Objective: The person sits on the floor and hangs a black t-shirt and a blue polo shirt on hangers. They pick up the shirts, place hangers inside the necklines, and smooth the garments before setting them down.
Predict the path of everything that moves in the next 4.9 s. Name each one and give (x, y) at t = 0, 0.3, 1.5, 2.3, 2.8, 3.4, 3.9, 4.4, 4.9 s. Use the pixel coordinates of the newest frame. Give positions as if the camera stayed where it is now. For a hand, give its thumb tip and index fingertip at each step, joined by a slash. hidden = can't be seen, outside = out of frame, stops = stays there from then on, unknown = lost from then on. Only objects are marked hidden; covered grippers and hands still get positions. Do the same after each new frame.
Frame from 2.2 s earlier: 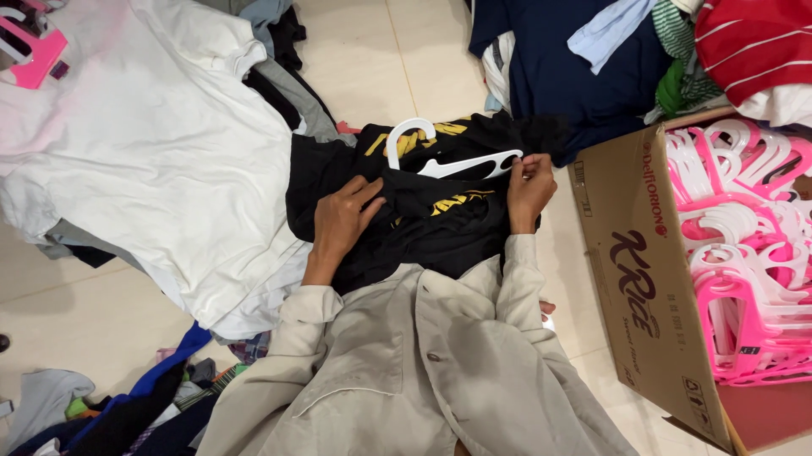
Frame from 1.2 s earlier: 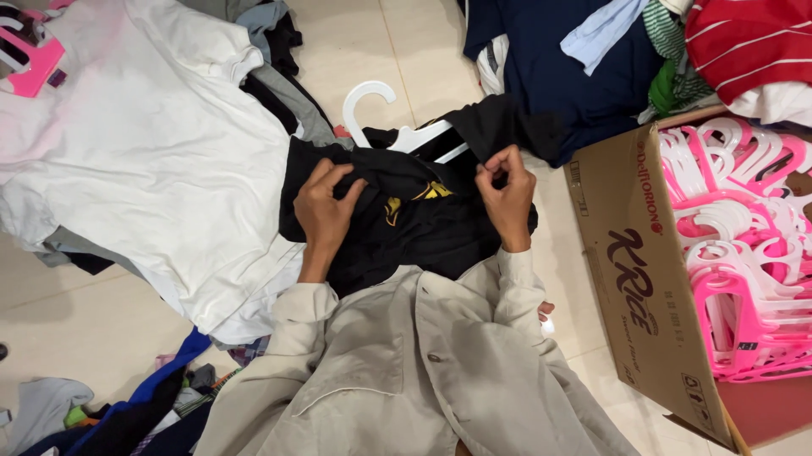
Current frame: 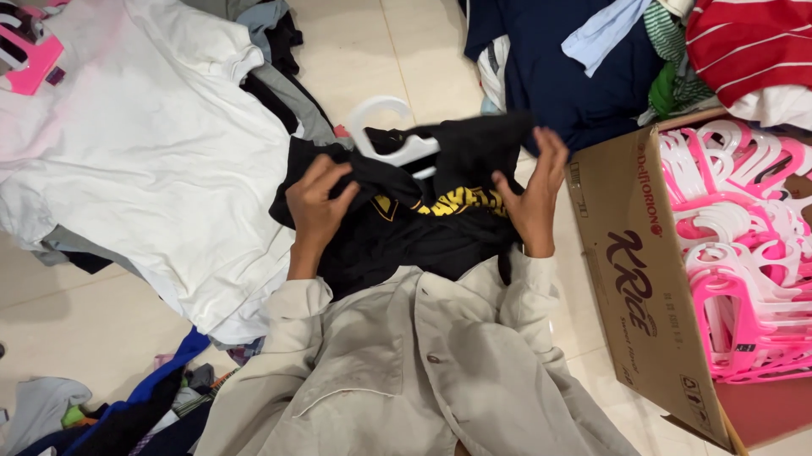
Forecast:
black t-shirt with yellow lettering: (425, 209) (422, 217) (408, 218) (413, 210) (397, 174) (390, 180) (393, 175) (387, 159) (377, 157)
white plastic hanger: (406, 153) (428, 170) (433, 160) (405, 133) (325, 62) (316, 59) (325, 53) (260, 38) (328, 46)
left hand: (357, 180)/(351, 166) (374, 182)/(379, 174) (302, 157)/(313, 142) (347, 151)/(336, 147) (277, 105)/(267, 110) (273, 101)/(261, 101) (271, 102)/(253, 102) (225, 71)/(216, 72) (287, 84)/(273, 83)
right hand: (493, 174)/(534, 128) (474, 163)/(480, 151) (495, 166)/(508, 167) (474, 142)/(490, 131) (442, 212)/(439, 204) (447, 255)/(429, 245) (464, 186)/(499, 159) (569, 167)/(555, 138) (455, 195)/(466, 179)

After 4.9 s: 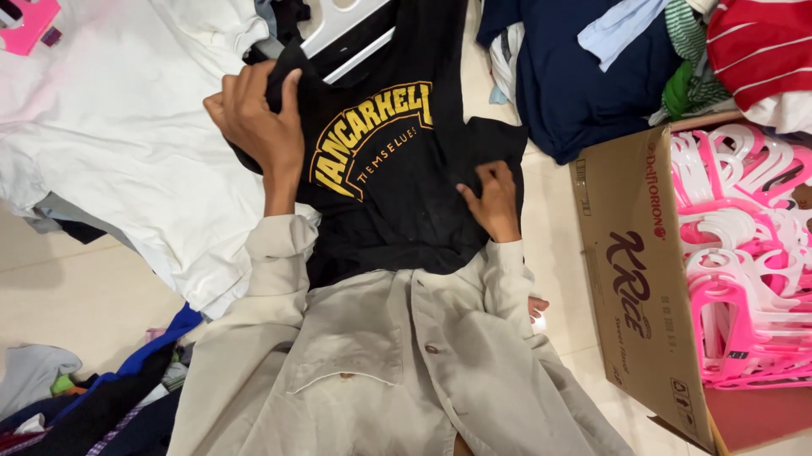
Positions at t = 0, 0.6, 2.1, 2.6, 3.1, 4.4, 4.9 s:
black t-shirt with yellow lettering: (387, 146) (364, 137) (239, 199) (122, 172) (47, 130) (50, 95) (71, 91)
white plastic hanger: (343, 25) (338, 47) (235, 169) (125, 120) (28, 54) (34, 39) (34, 39)
left hand: (298, 64)/(283, 62) (287, 88)/(275, 88) (81, 238)/(36, 277) outside outside (47, 149)/(34, 147) (80, 183)/(52, 167)
right hand: (463, 188)/(476, 172) (368, 253)/(371, 187) (315, 142)/(323, 143) (185, 89)/(180, 85) (116, 43)/(81, 23) (112, 45)/(80, 10) (144, 65)/(121, 29)

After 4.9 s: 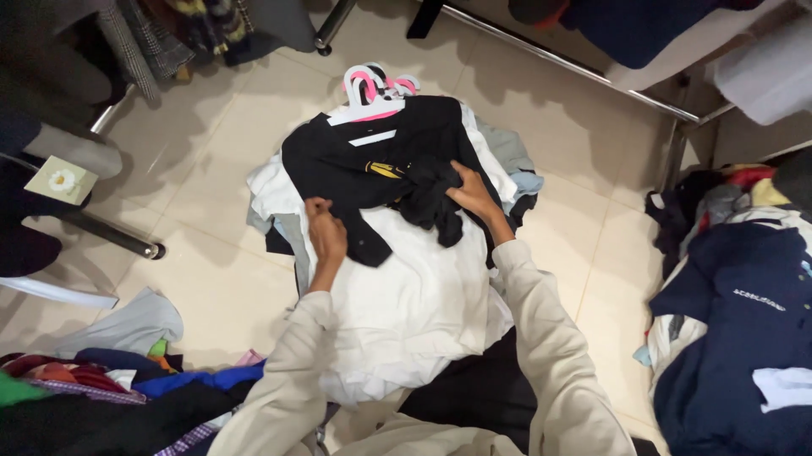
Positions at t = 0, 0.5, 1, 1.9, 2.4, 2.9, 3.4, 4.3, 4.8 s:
black t-shirt with yellow lettering: (387, 175) (380, 193) (396, 214) (409, 239) (406, 241) (405, 242) (405, 242) (408, 240) (412, 251)
left hand: (333, 223)/(330, 204) (357, 240)/(348, 247) (336, 264)/(339, 265) (327, 322)/(311, 304) (334, 351)/(329, 323) (346, 391)/(345, 387) (363, 314)/(344, 334) (381, 257)/(352, 224) (507, 352)/(509, 320)
right hand: (446, 193)/(447, 163) (414, 259)/(405, 227) (501, 268)/(493, 226) (546, 276)/(533, 265) (527, 322)/(538, 290) (526, 321)/(512, 305) (518, 270)/(522, 259) (479, 253)/(484, 230) (556, 337)/(557, 315)

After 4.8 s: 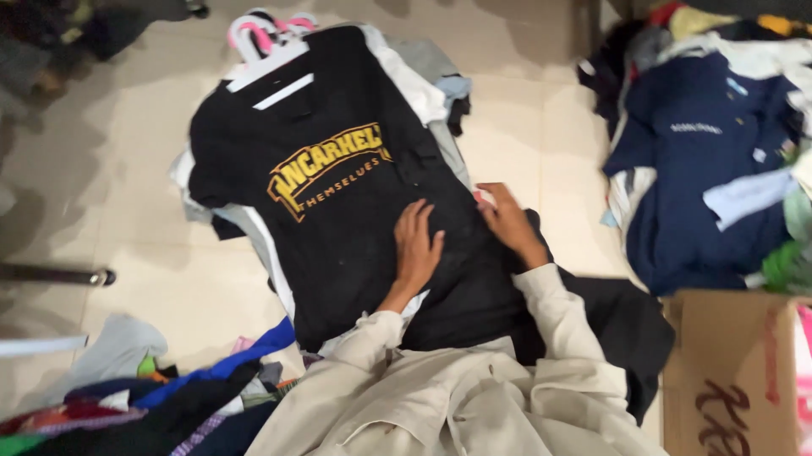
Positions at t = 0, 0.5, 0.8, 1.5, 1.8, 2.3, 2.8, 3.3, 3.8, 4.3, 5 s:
navy blue polo shirt: (704, 165) (704, 165) (704, 165) (704, 165) (704, 165) (704, 165) (704, 165) (704, 165) (704, 165) (704, 165) outside
left hand: (443, 235)/(433, 205) (543, 242)/(543, 210) (535, 219)/(535, 215) (540, 182)/(540, 185) (563, 180)/(571, 184) (708, 249)/(712, 253) (613, 216)/(618, 221) (586, 213)/(579, 207) (635, 223)/(632, 222) (647, 232)/(646, 227) (663, 220)/(650, 230)
right hand: (482, 207)/(478, 187) (645, 264)/(651, 257) (648, 271)/(653, 267) (783, 330)/(781, 326) (805, 358)/(795, 361) outside (803, 367)/(791, 364) (703, 317)/(703, 318) (689, 272)/(692, 258) (752, 256)/(777, 249) (658, 243)/(657, 232)

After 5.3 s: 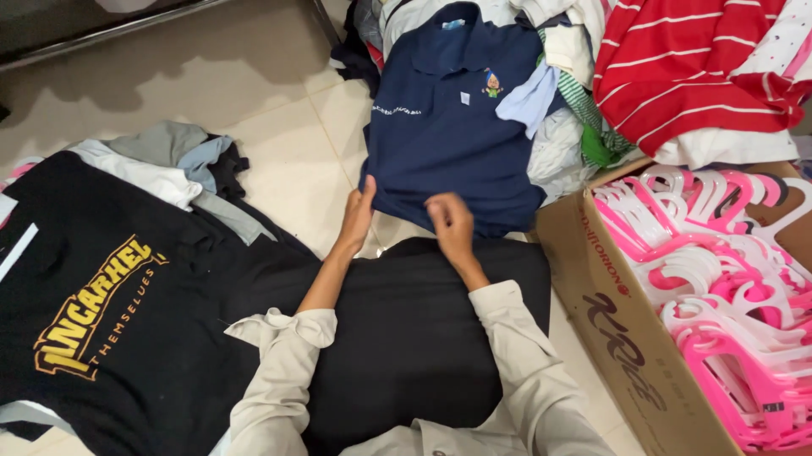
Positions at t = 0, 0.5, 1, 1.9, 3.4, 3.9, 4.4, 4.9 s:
navy blue polo shirt: (450, 127) (411, 158) (363, 205) (380, 199) (362, 191) (371, 202) (382, 203) (371, 233)
left hand: (372, 174)/(392, 186) (303, 198)/(326, 203) (326, 213)/(293, 198) (287, 197)/(282, 182) (394, 246)/(385, 216) (319, 217)/(285, 212) (257, 228)/(263, 217) (221, 284)/(223, 270)
right hand: (429, 203)/(427, 204) (431, 228)/(442, 225) (460, 216)/(460, 198) (515, 221)/(489, 182) (448, 235)/(440, 221) (481, 222)/(497, 186) (530, 226)/(523, 208) (525, 259)/(511, 236)

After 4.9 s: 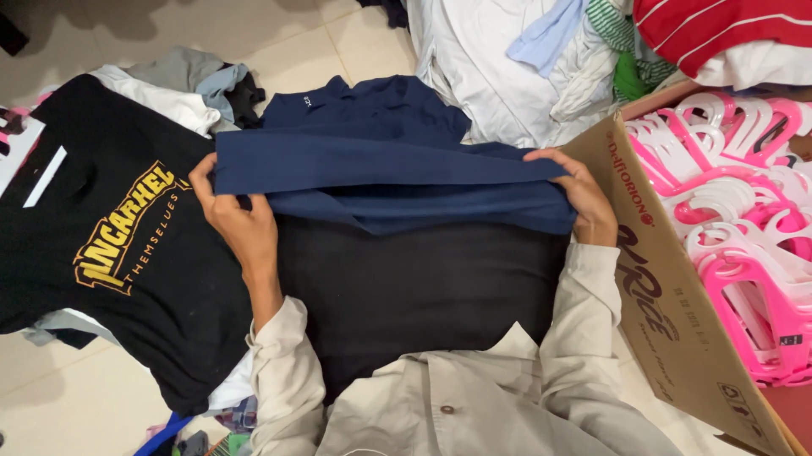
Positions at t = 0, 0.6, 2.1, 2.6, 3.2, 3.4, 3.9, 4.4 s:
navy blue polo shirt: (387, 162) (394, 177) (423, 195) stops
pink plastic hanger with black label: (782, 319) (782, 319) (782, 319) (782, 319) (785, 360) (777, 352) (722, 318) (668, 287)
left hand: (246, 177)/(248, 162) (275, 249)/(289, 243) (445, 270)/(472, 253) (737, 292)/(760, 300) outside outside (769, 266)/(786, 226) (646, 257)/(658, 231)
right hand: (544, 176)/(530, 153) (607, 156)/(619, 148) (635, 263)/(644, 257) outside outside outside outside (718, 255)/(731, 241)

